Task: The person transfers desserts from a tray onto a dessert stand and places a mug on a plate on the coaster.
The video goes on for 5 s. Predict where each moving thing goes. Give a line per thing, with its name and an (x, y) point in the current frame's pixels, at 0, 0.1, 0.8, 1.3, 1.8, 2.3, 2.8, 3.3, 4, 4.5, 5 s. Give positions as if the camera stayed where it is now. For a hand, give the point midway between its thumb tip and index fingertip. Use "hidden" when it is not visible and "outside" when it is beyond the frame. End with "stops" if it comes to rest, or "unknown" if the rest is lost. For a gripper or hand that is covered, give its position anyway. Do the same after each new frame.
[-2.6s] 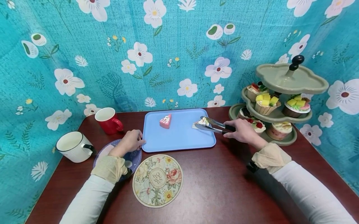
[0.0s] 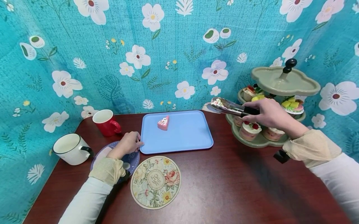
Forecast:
metal tongs with black handles: (233, 109) (237, 108) (254, 91) (272, 79) (286, 76) (290, 74) (295, 77) (299, 78) (301, 80) (301, 81) (303, 75)
white cake slice: (214, 105) (216, 103) (231, 86) (246, 73) (259, 68) (264, 68) (268, 70) (269, 73) stops
right hand: (246, 112) (248, 110) (266, 93) (286, 80) (300, 76) (306, 76) (311, 77) (316, 77) (319, 77) (320, 78) (323, 73)

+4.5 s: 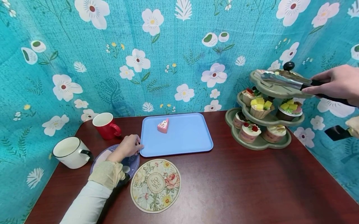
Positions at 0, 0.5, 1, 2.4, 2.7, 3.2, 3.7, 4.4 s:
metal tongs with black handles: (298, 83) (300, 77) (299, 77) (223, 105) (206, 115) (193, 121) (186, 123) (185, 126)
right hand: (317, 80) (319, 76) (315, 77) (229, 107) (212, 117) (199, 121) (193, 123) (191, 127)

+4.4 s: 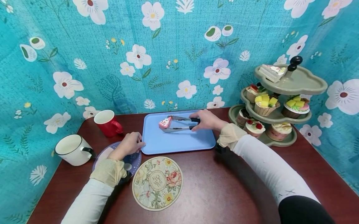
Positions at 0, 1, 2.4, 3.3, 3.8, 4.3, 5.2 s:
metal tongs with black handles: (187, 124) (191, 126) (197, 124) (204, 119) (209, 119) (218, 117) (255, 102)
pink cake slice: (165, 123) (165, 127) (173, 124) (179, 118) (182, 117) (190, 115) (221, 95)
right hand: (193, 124) (197, 127) (203, 125) (211, 121) (215, 121) (226, 119) (265, 105)

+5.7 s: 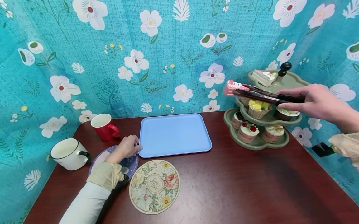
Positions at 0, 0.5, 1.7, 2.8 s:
metal tongs with black handles: (271, 98) (298, 88) (286, 119) (257, 143)
pink cake slice: (234, 88) (259, 76) (230, 146) (230, 146)
right hand: (282, 98) (310, 88) (297, 120) (263, 145)

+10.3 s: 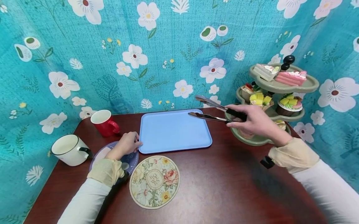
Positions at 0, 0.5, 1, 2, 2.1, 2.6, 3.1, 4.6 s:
metal tongs with black handles: (223, 114) (201, 120) (197, 127) (194, 133) stops
left hand: (143, 143) (143, 142) (143, 142) (143, 143) (143, 143) (143, 143) (143, 142) (139, 153)
right hand: (230, 116) (207, 121) (201, 127) (198, 133) (198, 133) (198, 134) (198, 131) (177, 170)

